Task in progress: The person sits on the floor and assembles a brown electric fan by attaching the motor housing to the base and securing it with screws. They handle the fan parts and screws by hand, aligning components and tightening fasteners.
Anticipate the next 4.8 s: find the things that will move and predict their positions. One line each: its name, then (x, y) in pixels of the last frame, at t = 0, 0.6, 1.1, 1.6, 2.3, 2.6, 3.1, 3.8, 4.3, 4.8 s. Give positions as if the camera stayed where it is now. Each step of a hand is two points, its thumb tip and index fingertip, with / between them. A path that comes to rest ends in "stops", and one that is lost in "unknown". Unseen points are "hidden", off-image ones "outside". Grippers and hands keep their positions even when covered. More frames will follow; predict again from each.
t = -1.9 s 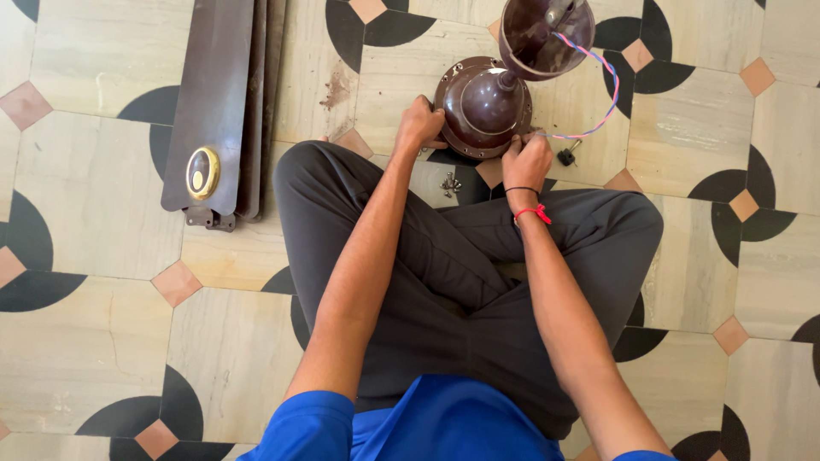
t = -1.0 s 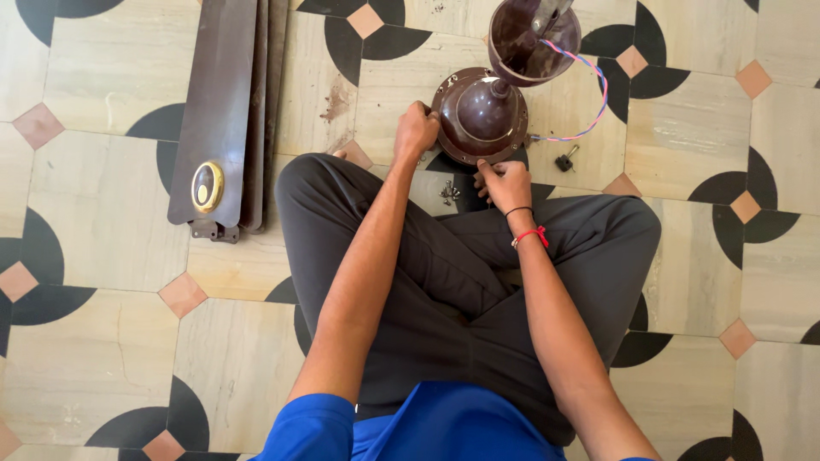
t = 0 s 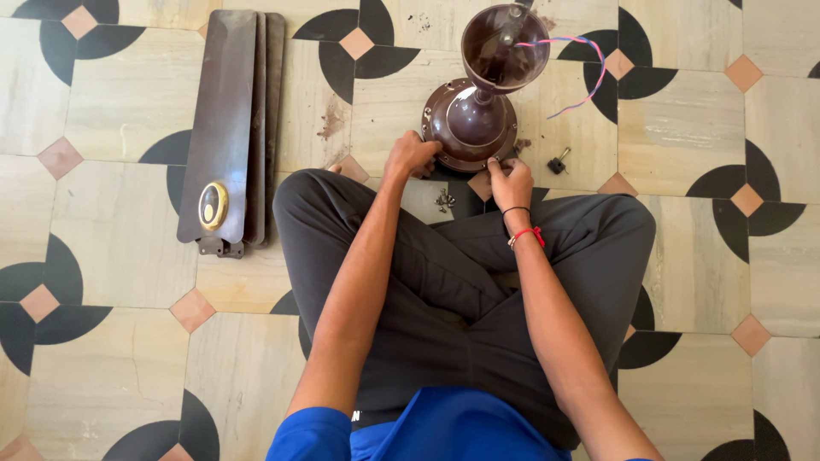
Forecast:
left hand: (437, 145)/(429, 159) (446, 153)/(432, 167) (429, 127)/(420, 137) (427, 132)/(419, 144) (401, 143)/(395, 138) (404, 148)/(397, 141) (409, 145)/(405, 145) (460, 156)/(461, 158) stops
right hand: (492, 158)/(499, 167) (486, 161)/(519, 145) (483, 162)/(514, 142) (494, 157)/(519, 136) (493, 155)/(515, 138) (495, 156)/(515, 139) (496, 157)/(516, 142) (476, 163)/(478, 153) (471, 167)/(472, 156) (472, 167)/(473, 158)

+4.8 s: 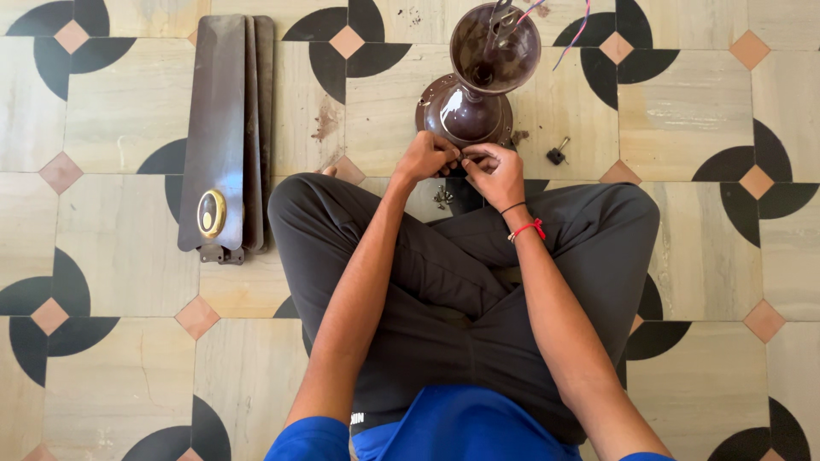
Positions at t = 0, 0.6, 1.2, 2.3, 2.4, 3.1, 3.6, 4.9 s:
small metal washer: (461, 156) (471, 152) (480, 155) stops
left hand: (455, 151)/(456, 157) (451, 155)/(456, 158) (424, 133)/(420, 126) (424, 128)/(417, 127) (421, 122)/(415, 124) (377, 93)/(380, 107) (379, 90)/(383, 114) (372, 86)/(374, 117)

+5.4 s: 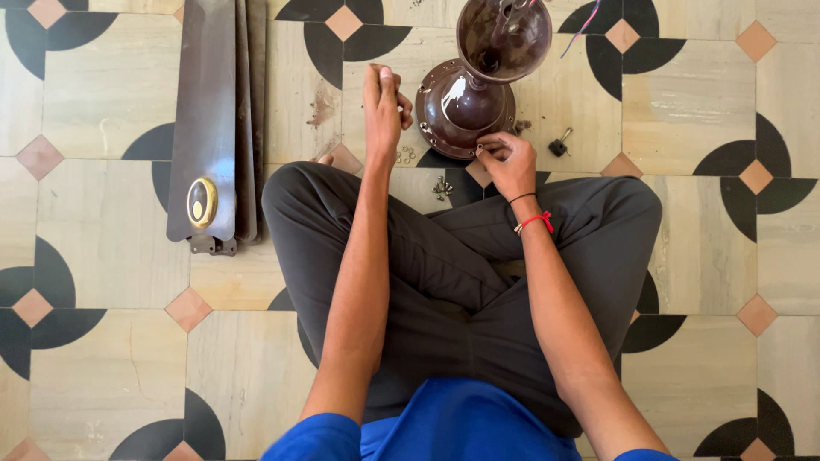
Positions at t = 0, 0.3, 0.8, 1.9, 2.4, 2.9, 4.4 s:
left hand: (382, 71)/(395, 85) (375, 66)/(385, 111) (365, 73)/(371, 105) (348, 69)/(392, 52) (344, 66)/(418, 37) (350, 65)/(422, 41) (422, 90)/(417, 88)

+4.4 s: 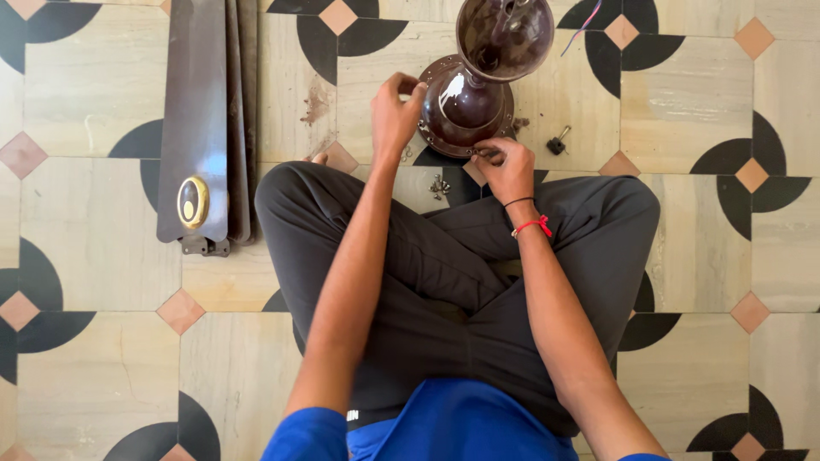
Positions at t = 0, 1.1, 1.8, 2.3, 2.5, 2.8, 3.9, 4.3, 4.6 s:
left hand: (422, 84)/(416, 82) (441, 120)/(414, 110) (445, 124)/(415, 113) unknown
right hand: (475, 158)/(478, 146) (479, 157)/(481, 145) (480, 156)/(483, 144) (482, 156)/(484, 145) (483, 155)/(484, 144) (482, 156)/(484, 145) (451, 191)/(447, 182) stops

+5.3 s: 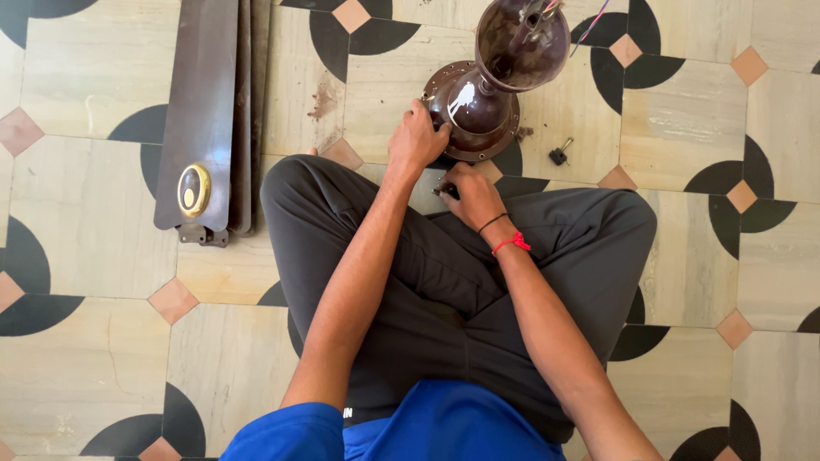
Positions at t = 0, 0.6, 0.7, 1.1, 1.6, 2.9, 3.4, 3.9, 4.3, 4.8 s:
small dark screw: hidden (477, 178) (482, 169) (492, 155) (485, 154) stops
right hand: (443, 195)/(443, 186) (478, 185)/(480, 178) (485, 179)/(487, 170) (498, 158)/(496, 150) (488, 159)/(484, 146) (485, 163)/(482, 151) (485, 162)/(482, 151) (485, 160)/(483, 151) stops

